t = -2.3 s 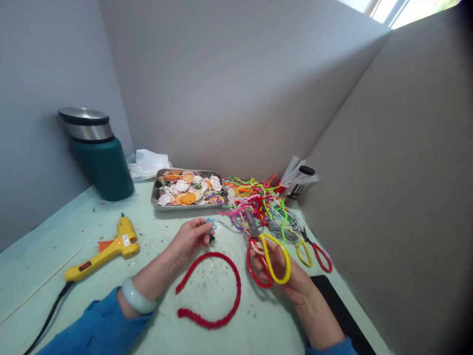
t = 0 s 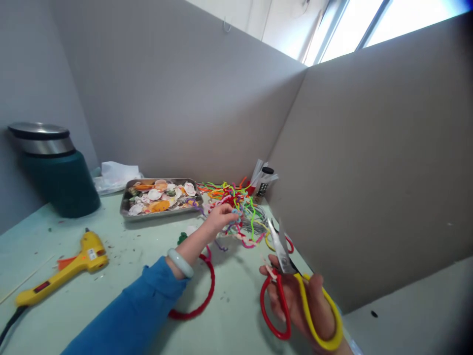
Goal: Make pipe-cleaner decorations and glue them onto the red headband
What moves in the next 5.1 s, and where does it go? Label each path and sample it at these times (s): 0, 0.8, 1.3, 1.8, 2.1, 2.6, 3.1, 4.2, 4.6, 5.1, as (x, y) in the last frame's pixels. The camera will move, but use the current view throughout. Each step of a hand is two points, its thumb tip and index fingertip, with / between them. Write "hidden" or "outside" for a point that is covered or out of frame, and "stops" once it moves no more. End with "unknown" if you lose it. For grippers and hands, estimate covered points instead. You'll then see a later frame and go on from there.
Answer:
large scissors with red and yellow handles: (291, 280) (302, 274) (249, 244) (235, 247) (230, 252) (228, 253) (228, 255) (228, 254) (223, 260) (237, 259)
light blue pipe-cleaner flower: (236, 213) (241, 185) (197, 204) (190, 222) (193, 222) (194, 222) (194, 222) (195, 222) (196, 229) (191, 220)
left hand: (243, 216)/(236, 216) (245, 188)/(241, 189) (202, 206)/(195, 210) (195, 222)/(192, 226) (198, 223)/(195, 229) (199, 227)/(197, 227) (198, 224)/(195, 227) (198, 224)/(195, 229) (199, 230)/(198, 234) (193, 223)/(191, 227)
right hand: (318, 274)/(273, 259) (323, 264)/(284, 252) (257, 228)/(233, 229) (235, 230)/(215, 240) (223, 239)/(213, 253) (223, 239)/(213, 258) (223, 240)/(213, 259) (226, 233)/(210, 251) (218, 239)/(204, 258) (226, 255)/(233, 268)

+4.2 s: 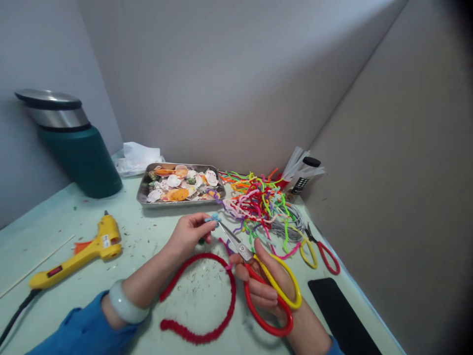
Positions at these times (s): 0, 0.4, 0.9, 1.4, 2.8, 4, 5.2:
large scissors with red and yellow handles: (255, 268) (248, 274) (266, 277) (264, 262) (272, 252) stops
light blue pipe-cleaner flower: (214, 220) (216, 227) (210, 216) (209, 220) (212, 236) (209, 247) (226, 227)
red fuzzy headband: (200, 298) (200, 298) (200, 298) (200, 298) (200, 298) (189, 299) (194, 299)
dark green pipe-cleaner flower: (202, 242) (202, 242) (202, 242) (202, 242) (201, 232) (207, 233) hidden
left hand: (219, 223)/(215, 228) (219, 229)/(217, 233) (212, 220)/(210, 224) (207, 218)/(204, 227) (204, 236)/(211, 228) (201, 256)/(204, 250) (228, 227)/(223, 235)
right hand: (254, 240)/(232, 263) (243, 247)/(224, 268) (254, 271)/(261, 289) (251, 239)/(249, 237) (219, 232)/(220, 241) (216, 242)/(217, 251) (229, 224)/(230, 228)

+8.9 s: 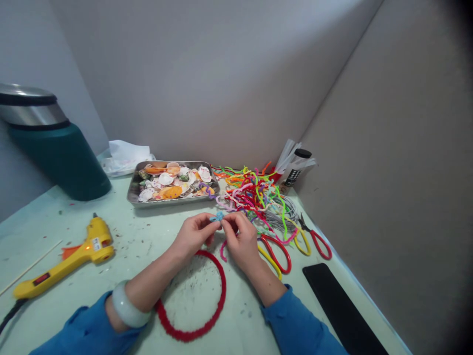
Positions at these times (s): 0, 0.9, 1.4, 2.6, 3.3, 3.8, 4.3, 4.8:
light blue pipe-cleaner flower: (219, 217) (217, 222) (219, 220) (218, 221) (221, 226) (227, 236) (221, 222) (217, 215)
left hand: (223, 222)/(220, 226) (220, 227)/(221, 232) (222, 225)/(221, 226) (220, 221)/(214, 228) (223, 228)/(221, 227) (223, 234)/(228, 236) (222, 221)/(219, 222) (217, 215)/(213, 218)
right hand: (226, 221)/(224, 224) (225, 224)/(222, 227) (226, 221)/(225, 227) (223, 225)/(222, 228) (226, 224)/(226, 229) (229, 231)/(230, 235) (221, 231)/(214, 237) (215, 225)/(219, 226)

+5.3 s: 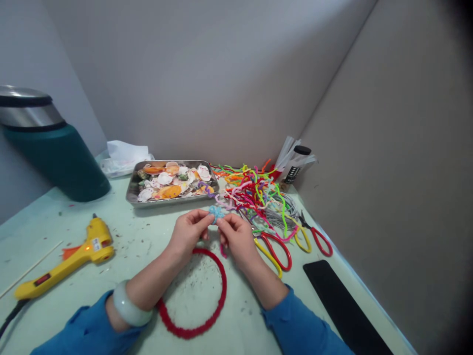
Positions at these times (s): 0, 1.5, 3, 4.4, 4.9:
dark green pipe-cleaner flower: hidden (202, 233) (213, 223) (213, 219) (201, 223)
left hand: (217, 215)/(213, 220) (203, 232)/(203, 229) (217, 226)/(213, 227) (214, 220)/(210, 222) (198, 212)/(199, 215)
right hand: (219, 219)/(221, 229) (224, 219)/(222, 225) (217, 221)/(220, 227) (224, 216)/(222, 218) (227, 221)/(228, 216)

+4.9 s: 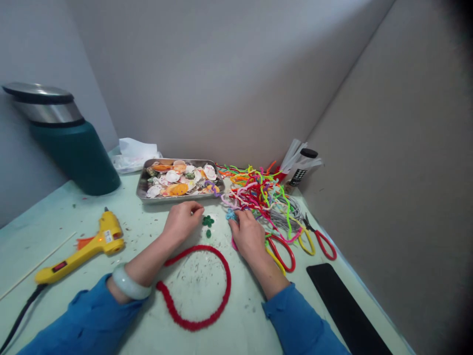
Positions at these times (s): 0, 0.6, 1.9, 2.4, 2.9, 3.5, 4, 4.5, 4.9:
left hand: (205, 210)/(205, 212) (225, 219)/(222, 219) (223, 215)/(222, 216) (214, 215)/(218, 215) (222, 213)/(222, 213) (218, 215)/(219, 216) (224, 214)/(220, 216) (227, 215)/(221, 215) (223, 214)/(217, 213)
right hand: (233, 220)/(234, 215) (228, 221)/(225, 224) (226, 231)/(222, 234) (225, 219)/(225, 226) (223, 227)/(223, 235) (224, 227)/(220, 216) (225, 225)/(223, 223) (229, 222)/(226, 219) (231, 221)/(227, 222)

